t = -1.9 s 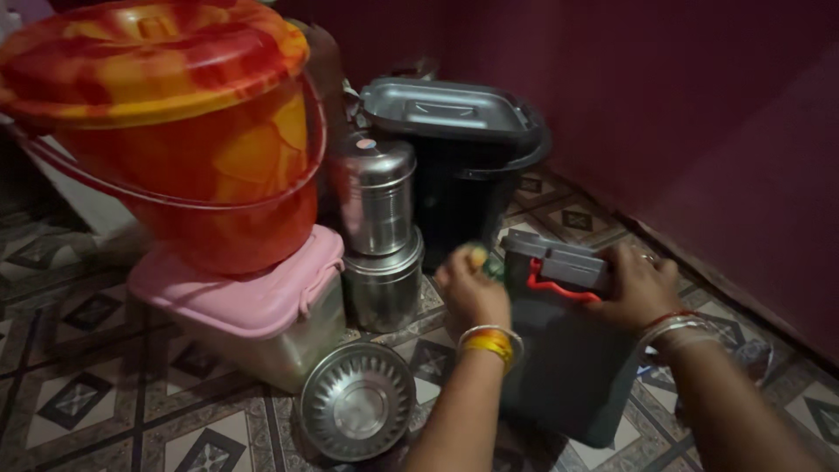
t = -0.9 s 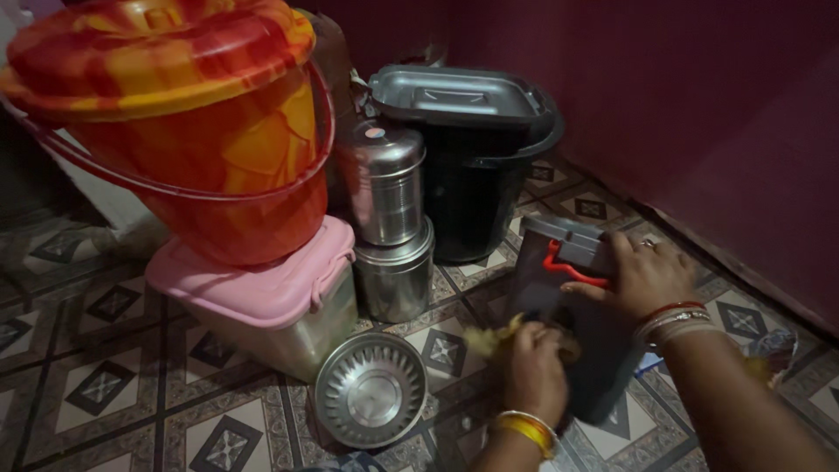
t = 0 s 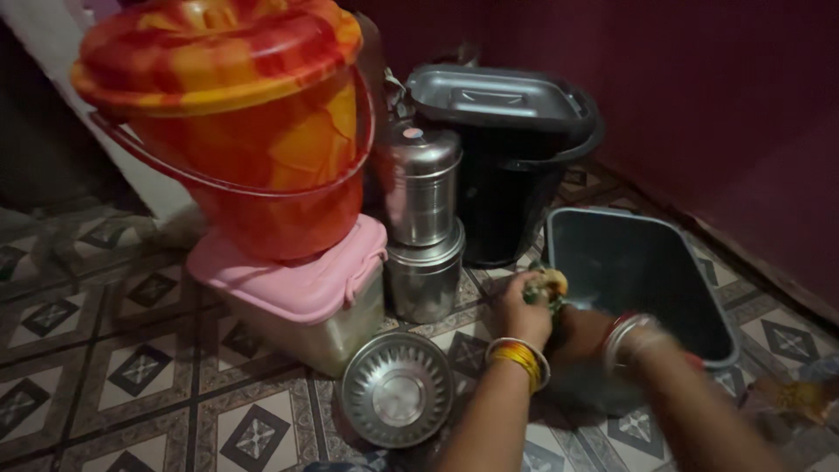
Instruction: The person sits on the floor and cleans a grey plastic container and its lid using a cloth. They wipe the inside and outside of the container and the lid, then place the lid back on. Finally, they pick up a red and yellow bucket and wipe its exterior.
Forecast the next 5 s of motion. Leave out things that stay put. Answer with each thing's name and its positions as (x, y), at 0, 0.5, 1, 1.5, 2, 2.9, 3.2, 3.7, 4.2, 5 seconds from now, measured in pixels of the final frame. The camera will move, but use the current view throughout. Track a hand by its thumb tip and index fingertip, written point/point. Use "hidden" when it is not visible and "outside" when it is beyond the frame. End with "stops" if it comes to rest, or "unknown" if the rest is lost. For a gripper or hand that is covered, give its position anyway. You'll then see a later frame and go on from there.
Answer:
grey plastic container with red latches: (632, 299) (623, 333) (578, 327) (597, 329) (578, 333) (575, 324) (574, 326) (569, 347) (633, 331) (619, 316)
green and yellow cloth: (547, 287) (596, 283) (641, 280) (588, 279) (547, 284) (555, 361) (554, 333) (467, 267) (461, 313) (529, 278)
left hand: (542, 291)/(538, 275) (587, 292)/(588, 268) (634, 310)/(624, 280) (592, 300)/(591, 273) (544, 308)/(542, 271) (556, 385)/(542, 360) (539, 337)/(539, 344) (477, 284)/(461, 266) (473, 327)/(452, 316) (517, 281)/(522, 274)
right hand: (549, 359)/(553, 329) (676, 306)/(654, 283) (671, 284)/(674, 271) (663, 281)/(656, 268) (620, 310)/(632, 258) (618, 340)/(632, 254) (624, 345)/(637, 263) (638, 350)/(623, 276) (551, 335)/(554, 312) (558, 352)/(555, 342)

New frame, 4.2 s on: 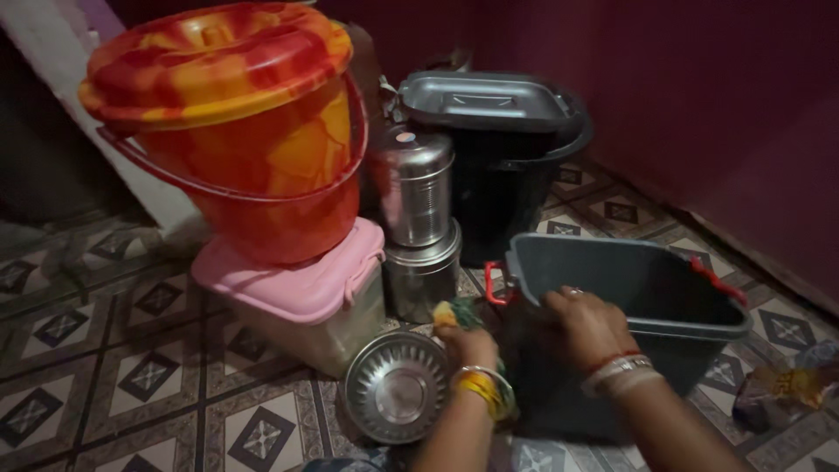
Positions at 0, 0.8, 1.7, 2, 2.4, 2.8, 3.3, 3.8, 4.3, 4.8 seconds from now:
grey plastic container with red latches: (623, 328) (610, 314) (630, 315) (610, 325) (620, 312) (628, 315) (626, 318) (627, 324) (535, 291) (528, 301)
green and yellow cloth: (459, 316) (522, 280) (552, 305) (529, 290) (641, 346) (600, 316) (565, 294) (604, 322) (642, 276) (609, 333)
left hand: (470, 329)/(450, 319) (510, 282)/(515, 275) (553, 309)/(547, 301) (517, 299)/(521, 278) (631, 366)/(633, 338) (599, 327)/(592, 302) (553, 309)/(552, 284) (588, 330)/(594, 314) (635, 283)/(634, 265) (655, 365)/(643, 342)
right hand: (544, 334)/(547, 311) (552, 351)/(549, 341) (572, 346)/(569, 315) (609, 377)/(650, 353) (651, 365)/(655, 349) (659, 368)/(649, 362) (625, 377)/(645, 370) (736, 333)/(742, 353) (640, 353)/(630, 338) (624, 363)/(625, 341)

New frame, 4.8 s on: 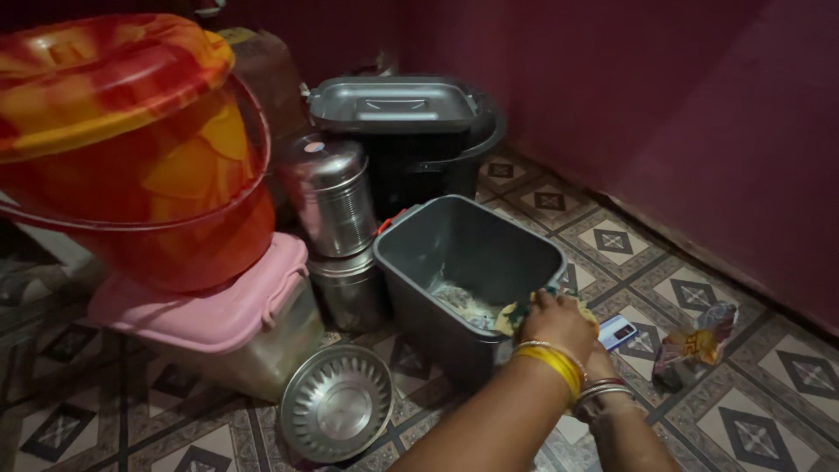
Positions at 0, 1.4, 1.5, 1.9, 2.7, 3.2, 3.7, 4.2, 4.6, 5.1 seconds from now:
grey plastic container with red latches: (467, 286) (477, 287) (488, 276) (502, 282) (541, 254) stops
grey rectangular plastic lid: (393, 105) (393, 105) (393, 105) (393, 105) (411, 94) (525, 168) (514, 305) (546, 286) (503, 328) (484, 344)
green and yellow cloth: (537, 308) (572, 318) (572, 309) (456, 282) (424, 225) (465, 206) (484, 292) (515, 286) (530, 347) (549, 351)
left hand: (579, 332)/(568, 312) (584, 331)/(578, 320) (571, 328)/(576, 316) (442, 297)/(449, 279) (409, 228)/(405, 214) (449, 206)/(432, 171) (506, 318)/(469, 267) (514, 295)/(499, 259) (535, 378)/(544, 364) (541, 384)/(548, 363)
right hand: (557, 334)/(557, 313) (583, 313)/(579, 312) (607, 310)/(598, 310) (614, 264)/(640, 264) (464, 146)/(468, 129) (643, 187)/(633, 193) (607, 304)/(601, 342) (647, 294)/(637, 315) (597, 373)/(599, 337) (587, 348)/(568, 359)

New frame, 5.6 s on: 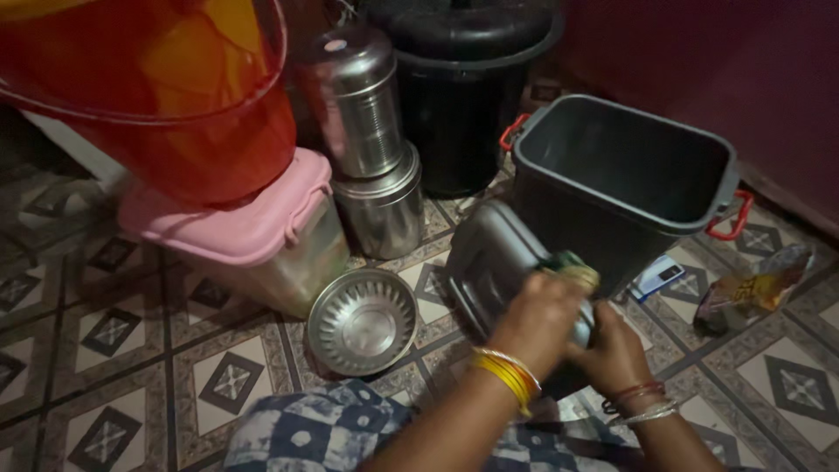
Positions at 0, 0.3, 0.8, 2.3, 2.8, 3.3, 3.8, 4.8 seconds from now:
grey rectangular plastic lid: (509, 282) (532, 301) (531, 304) (512, 253) (489, 296) (512, 252) (506, 258) (545, 274)
green and yellow cloth: (570, 273) (526, 231) (530, 244) (607, 221) (569, 272) (586, 233) (590, 234) (488, 231)
left hand: (562, 305)/(577, 283) (512, 254)/(525, 238) (520, 263)/(531, 254) (586, 232)/(591, 220) (557, 274)/(560, 257) (591, 266)/(589, 249) (573, 267)/(585, 259) (488, 205)/(479, 182)
right hand: (554, 344)/(586, 318) (558, 338)/(593, 321) (567, 340)/(597, 320) (564, 247)/(610, 215) (555, 294)/(579, 271) (574, 268)/(597, 247) (573, 273)/(599, 248) (561, 296)/(621, 237)

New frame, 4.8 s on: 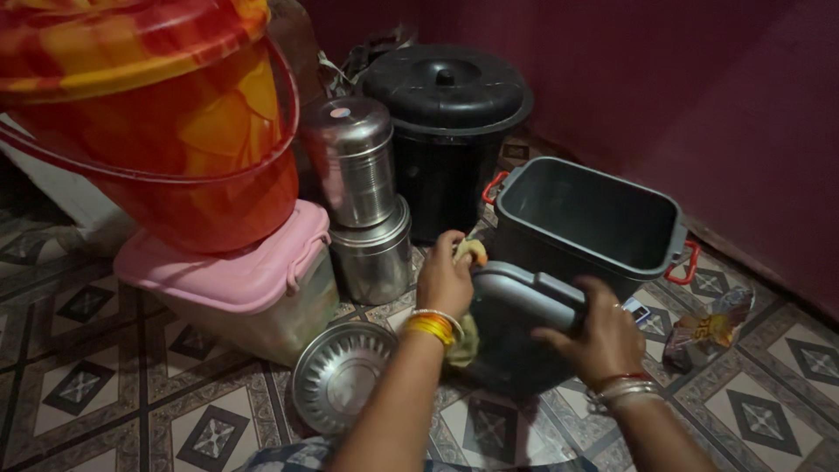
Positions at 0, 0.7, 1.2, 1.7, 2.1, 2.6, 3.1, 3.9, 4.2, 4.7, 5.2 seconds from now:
grey rectangular plastic lid: (522, 321) (519, 321) (518, 324) (505, 312) (510, 324) (521, 301) (537, 273) (519, 306) (507, 315) (469, 296) (462, 256)
green and yellow cloth: (468, 282) (500, 258) (488, 263) (542, 279) (486, 278) (497, 267) (559, 293) (396, 252) (355, 235) (514, 273) (510, 245)
left hand: (467, 258)/(459, 237) (506, 288)/(515, 262) (512, 286)/(515, 265) (547, 326)/(560, 284) (492, 288)/(496, 274) (484, 269)/(490, 251) (547, 304)/(556, 292) (412, 262)/(408, 245) (381, 246)/(360, 232) (550, 307)/(557, 289) (534, 276)/(556, 262)
right hand: (536, 341)/(585, 286) (535, 325)/(560, 270) (534, 327)/(558, 274) (554, 315)/(576, 297) (624, 308)/(599, 330) (658, 300)/(615, 313) (673, 289)/(622, 313) (657, 307)/(623, 322) (624, 311)/(583, 322) (595, 282)/(555, 294) (597, 249)/(552, 270)

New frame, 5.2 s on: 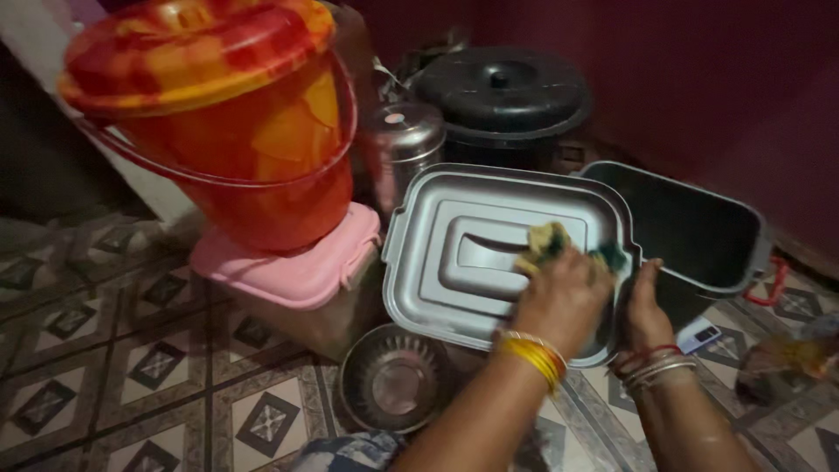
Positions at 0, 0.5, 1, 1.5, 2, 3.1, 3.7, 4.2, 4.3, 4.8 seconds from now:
grey rectangular plastic lid: (509, 260) (514, 270) (566, 254) (572, 249) (572, 217) (598, 232) (611, 234) (604, 236) (604, 249) (599, 228)
green and yellow cloth: (561, 249) (584, 266) (480, 274) (548, 303) (565, 302) (495, 274) (542, 313) (565, 328) (523, 309) (549, 312)
left hand: (587, 282)/(611, 269) (609, 307)/(615, 291) (478, 292)/(480, 281) (551, 344)/(566, 326) (593, 332)/(590, 311) (501, 295)/(505, 288) (542, 343)/(556, 336) (599, 364)/(611, 350) (549, 342)/(548, 328) (550, 337)/(562, 319)
right hand: (656, 256)/(604, 276) (664, 266)/(610, 289) (739, 276)/(681, 301) (749, 261)/(682, 281) (631, 278)/(577, 294) (718, 291)/(641, 265) (722, 290)/(655, 259) (707, 290)/(656, 268) (711, 288)/(663, 270) (783, 302)/(657, 268)

